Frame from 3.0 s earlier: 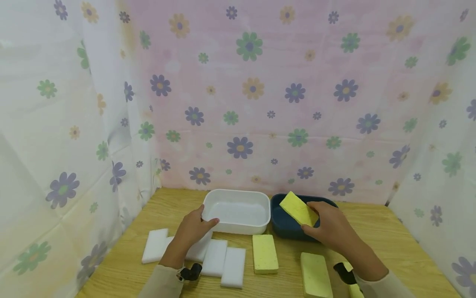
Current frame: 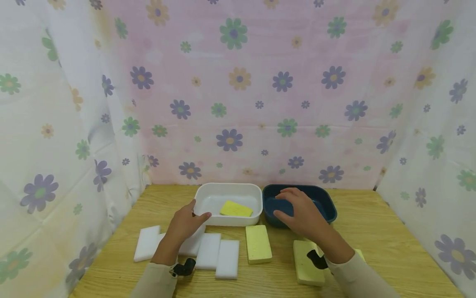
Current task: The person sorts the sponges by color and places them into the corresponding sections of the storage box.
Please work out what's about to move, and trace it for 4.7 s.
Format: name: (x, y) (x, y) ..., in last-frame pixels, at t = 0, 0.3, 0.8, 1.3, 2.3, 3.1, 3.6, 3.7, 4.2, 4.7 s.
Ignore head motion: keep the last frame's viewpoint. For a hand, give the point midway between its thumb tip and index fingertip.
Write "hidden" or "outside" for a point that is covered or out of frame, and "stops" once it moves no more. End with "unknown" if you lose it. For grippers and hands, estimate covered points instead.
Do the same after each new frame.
yellow sponge with dark spots: (359, 255) (359, 255) (359, 255) (359, 255) (359, 255) (359, 255) (366, 275) (367, 274) (368, 269) (366, 265)
right hand: (270, 206) (293, 213) (326, 231) (343, 245) (351, 262) (351, 262) (352, 260) (351, 259) (353, 253) (352, 246)

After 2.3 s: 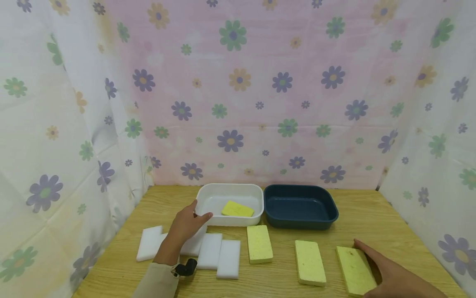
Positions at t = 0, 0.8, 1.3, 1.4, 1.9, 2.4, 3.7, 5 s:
yellow sponge with dark spots: (357, 271) (357, 271) (359, 271) (360, 270) (360, 264) (356, 255) (304, 213) (263, 195)
right hand: (353, 262) (353, 262) (353, 260) (353, 260) (355, 253) (353, 245) (300, 211) (259, 194)

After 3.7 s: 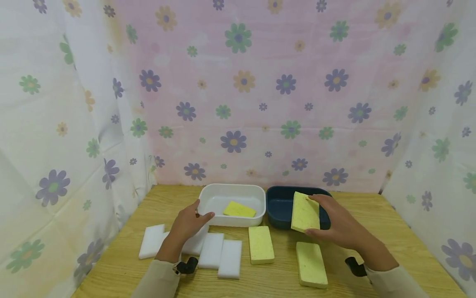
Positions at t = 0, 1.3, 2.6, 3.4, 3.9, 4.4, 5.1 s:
yellow sponge with dark spots: (306, 213) (265, 195) (252, 202) stops
right hand: (302, 213) (261, 194) (247, 198) (255, 209) (260, 226) (262, 240) (263, 247)

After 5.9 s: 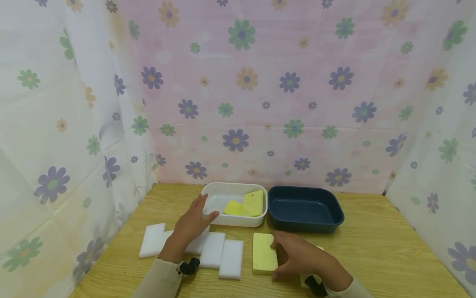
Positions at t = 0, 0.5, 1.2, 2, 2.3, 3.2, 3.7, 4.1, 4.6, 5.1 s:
pale yellow sponge: (265, 252) (264, 255) (262, 253) (257, 227) (253, 219) (239, 198) (234, 194) (234, 195) (232, 197) (226, 201)
right hand: (266, 261) (265, 262) (264, 261) (260, 236) (255, 226) (240, 205) (234, 198) (233, 203) (231, 204) (229, 209)

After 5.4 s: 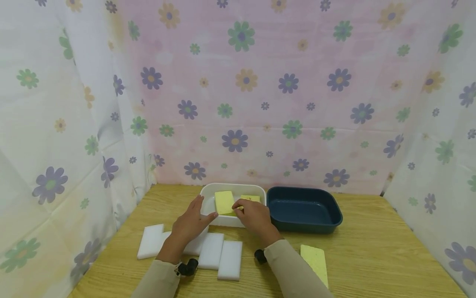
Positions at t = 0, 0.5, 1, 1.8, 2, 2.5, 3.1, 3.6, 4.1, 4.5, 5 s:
right hand: (228, 210) (229, 208) (230, 206) (239, 204) (246, 206) (261, 214) (282, 228) (303, 240) (315, 247) (316, 254) (315, 256)

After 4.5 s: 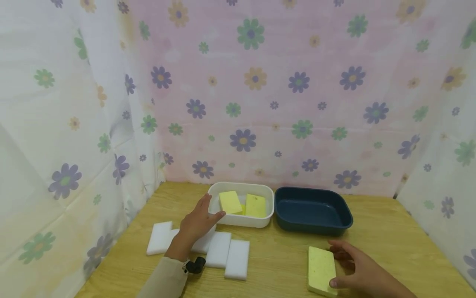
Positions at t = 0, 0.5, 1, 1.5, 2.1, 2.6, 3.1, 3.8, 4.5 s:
pale yellow sponge: (322, 272) (322, 272) (322, 272) (326, 274) (324, 276) (319, 274) (311, 262) (299, 245) (284, 221)
right hand: (325, 257) (324, 259) (323, 264) (323, 266) (319, 273) (316, 272) (308, 257) (295, 239) (281, 218)

